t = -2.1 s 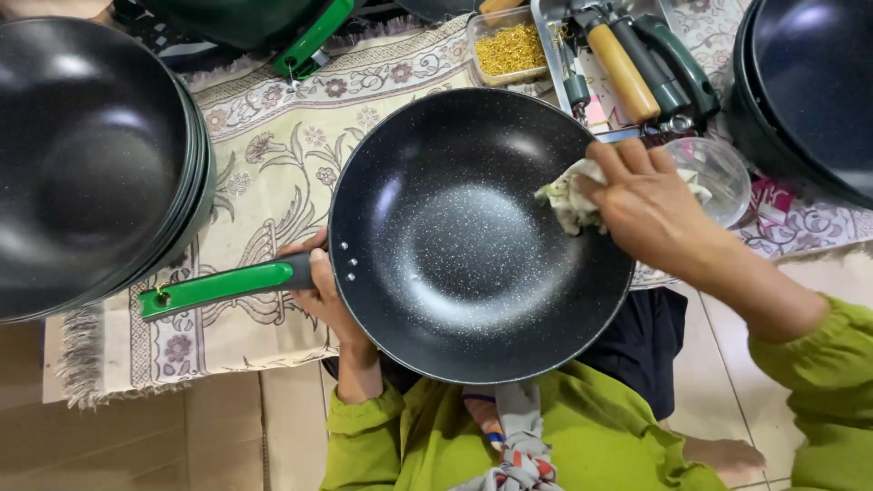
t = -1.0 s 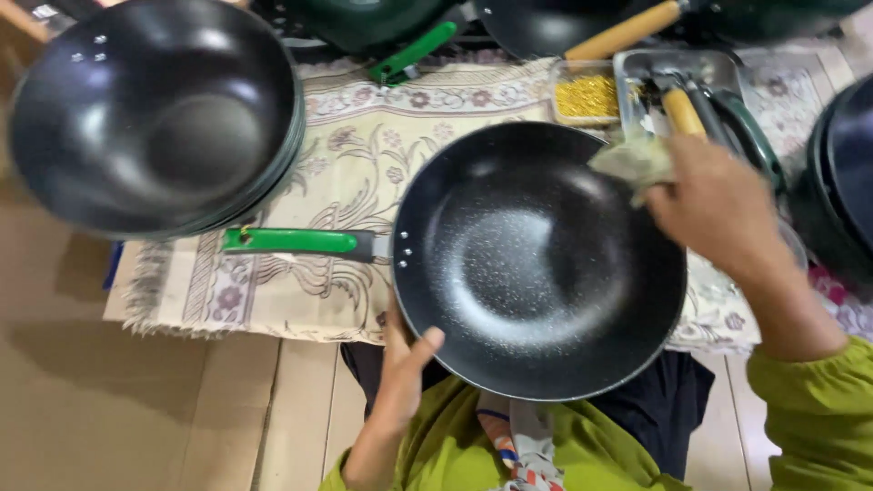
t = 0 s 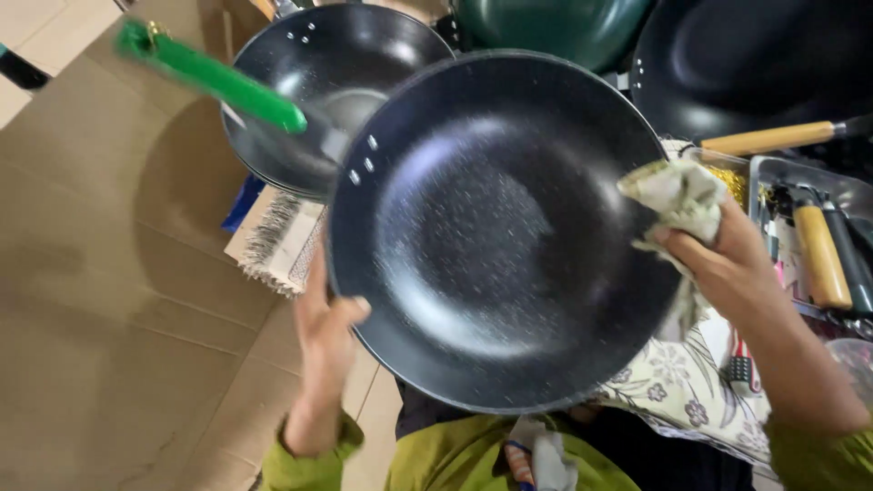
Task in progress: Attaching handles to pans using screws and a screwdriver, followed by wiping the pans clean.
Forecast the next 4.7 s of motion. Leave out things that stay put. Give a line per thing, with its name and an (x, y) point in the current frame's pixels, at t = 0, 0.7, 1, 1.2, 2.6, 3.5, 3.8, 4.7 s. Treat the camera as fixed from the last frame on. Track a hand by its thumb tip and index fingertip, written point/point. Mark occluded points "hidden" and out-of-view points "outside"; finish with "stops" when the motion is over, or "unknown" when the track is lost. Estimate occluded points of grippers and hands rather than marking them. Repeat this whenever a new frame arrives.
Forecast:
black speckled wok with green handle: (502, 232) (341, 77) (349, 101) (352, 107) stops
pale green wiping cloth: (678, 205) (494, 100) (484, 124) (477, 130) (554, 260) (569, 249) (553, 248) (537, 255)
left hand: (365, 313)/(326, 226) (204, 52)/outside (231, 77)/(230, 25) (241, 85)/(240, 34) (548, 240)/(564, 221) (547, 244)/(563, 222) (552, 250)/(566, 219) (756, 260)/(770, 232)
right hand: (655, 233)/(662, 195) (462, 94)/(483, 68) (451, 114)/(477, 94) (445, 119)/(474, 99) (559, 270)/(572, 244) (561, 272)/(573, 247) (560, 280)/(573, 249) (623, 302)/(637, 272)

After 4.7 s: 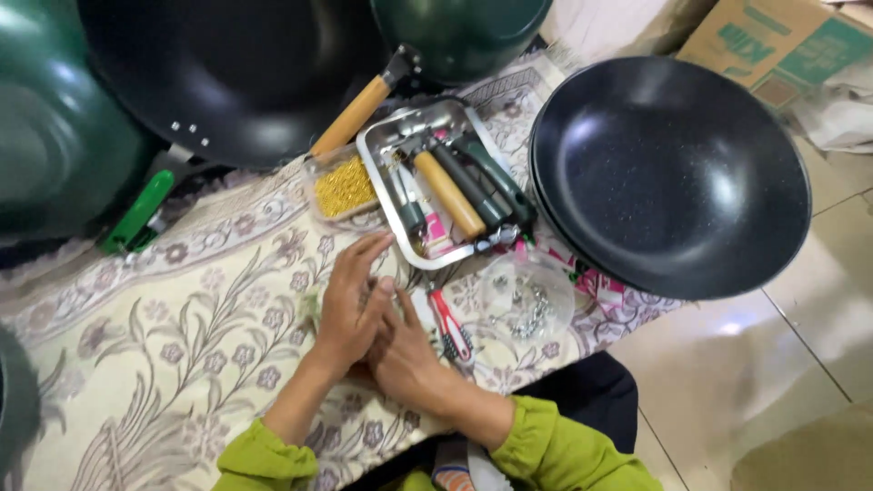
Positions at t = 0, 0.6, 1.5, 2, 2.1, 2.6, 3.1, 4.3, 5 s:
black speckled wok without handle: (671, 175) (671, 175) (697, 182) (560, 174) (454, 203) (277, 353) (271, 357) (282, 356) (290, 342)
left hand: (387, 276)/(391, 237) (584, 174)/(563, 134) (580, 150)/(585, 118) (440, 243)/(370, 122) (332, 312)/(267, 215) (197, 477)/(157, 447) outside/(186, 446) outside/(163, 448) (174, 483)/(162, 438)
right hand: (353, 358)/(348, 321) (687, 287)/(710, 247) (838, 245)/(845, 228) (770, 220)/(804, 169) (658, 239)/(691, 190) (393, 307)/(391, 267) (414, 315)/(397, 285) (413, 308)/(396, 290) (578, 228)/(596, 217)

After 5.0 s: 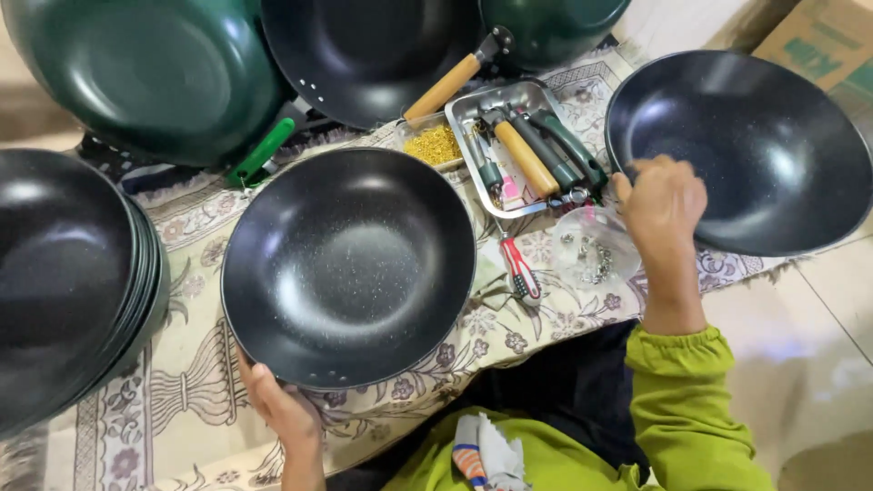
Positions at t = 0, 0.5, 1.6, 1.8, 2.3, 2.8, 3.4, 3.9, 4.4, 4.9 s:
pale green wiping cloth: (444, 260) (444, 260) (444, 260) (428, 258) (456, 227) (463, 242) stops
black speckled wok without handle: (349, 267) (347, 272) (328, 262) (321, 263) (319, 272) (290, 261) (294, 262) (287, 260) stops
left hand: (256, 367)/(240, 335) (255, 365)/(236, 340) (322, 379)/(325, 376) (314, 385)/(314, 378) (369, 365)/(374, 360) (368, 341)/(364, 333) (362, 349)/(359, 339) (398, 337)/(376, 326) (600, 287)/(577, 214) (604, 289)/(575, 217)
right hand: (618, 174)/(634, 166) (619, 167)/(626, 167) (426, 302)/(424, 248) (430, 287)/(416, 270) (465, 264)/(449, 236) (489, 230)/(482, 194) (536, 183)/(532, 151) (576, 213)/(565, 184) (600, 284)/(597, 273) (604, 284)/(587, 244)

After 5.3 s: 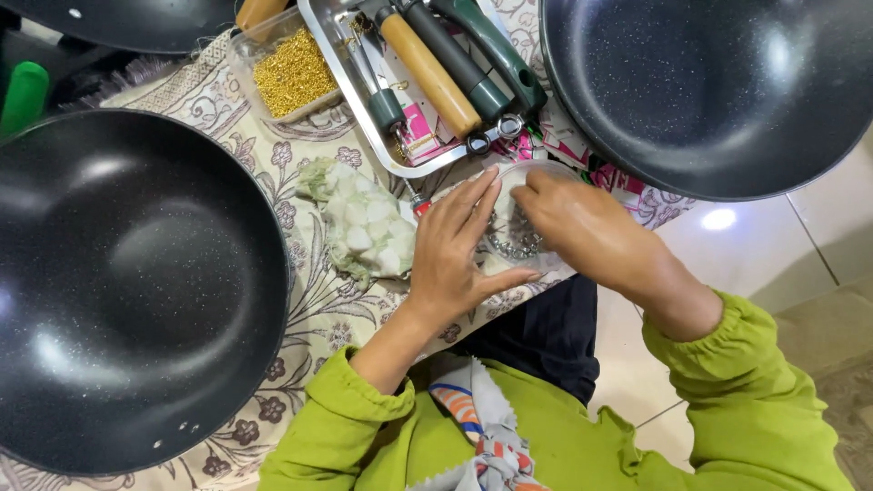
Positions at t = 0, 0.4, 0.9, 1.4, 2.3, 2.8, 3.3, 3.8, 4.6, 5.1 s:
pale green wiping cloth: (360, 221) (360, 221) (360, 221) (360, 221) (360, 209) (344, 171) stops
small bunch of silver screws: hidden hidden hidden (509, 218) (501, 203) (474, 230) (390, 306) (376, 317) (375, 306) (406, 292)
left hand: (545, 278)/(501, 180) (546, 277)/(501, 181) (543, 272)/(498, 180) (539, 276)/(492, 175) (404, 266)/(403, 238) (402, 253)/(418, 207) (366, 273)/(404, 234) (342, 286)/(387, 245) (335, 285)/(388, 242) (396, 285)/(402, 240)
right hand: (554, 223)/(530, 202) (529, 257)/(502, 217) (519, 245)/(505, 225) (517, 227)/(513, 219) (514, 211)/(501, 200) (491, 238)/(473, 228) (390, 306)/(368, 308) (368, 307)/(348, 317) (370, 336)/(368, 325) (501, 218)/(493, 213)

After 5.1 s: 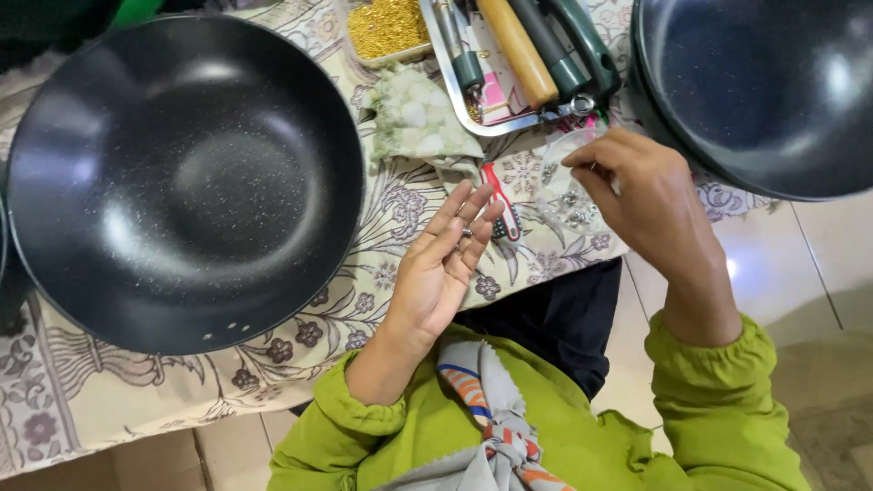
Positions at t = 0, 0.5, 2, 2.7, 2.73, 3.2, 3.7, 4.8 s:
left hand: (461, 223)/(470, 185) (450, 209)/(466, 171) (491, 245)/(509, 220) (505, 216)/(510, 195) (520, 213)/(529, 192) (568, 228)/(558, 218) (571, 229)/(558, 225) (565, 232)/(556, 225)
right hand: (571, 175)/(566, 168) (565, 212)/(565, 191) (571, 193)/(558, 191) (602, 183)/(590, 172) (603, 183)/(591, 172) (595, 188)/(593, 195) (583, 194)/(588, 207) (557, 214)/(557, 205)

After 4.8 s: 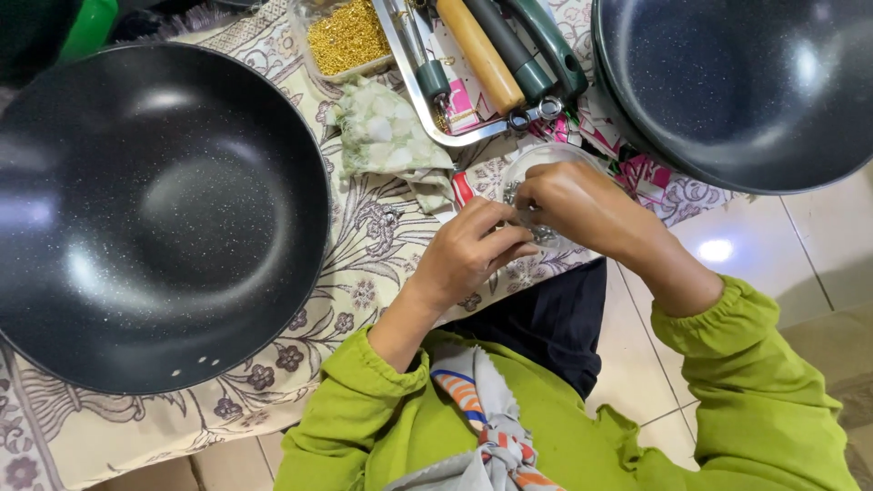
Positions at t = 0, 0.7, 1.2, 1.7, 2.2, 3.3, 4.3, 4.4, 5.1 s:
pale green wiping cloth: (386, 135) (386, 135) (386, 135) (386, 135) (386, 135) (386, 135) (371, 116) (374, 109) (381, 139)
left hand: (537, 244)/(528, 236) (537, 244)/(529, 236) (535, 245)/(525, 237) (468, 264)/(461, 228) (396, 262)/(371, 218) (390, 264)/(370, 219) (392, 265)/(375, 227) (394, 264)/(376, 225) (401, 260)/(380, 215)
right hand: (533, 220)/(533, 211) (549, 214)/(550, 212) (543, 212)/(551, 209) (538, 204)/(540, 199) (397, 235)/(392, 229) (410, 223)/(390, 224) (357, 185)/(340, 156) (358, 185)/(353, 145) (477, 99)/(470, 61)

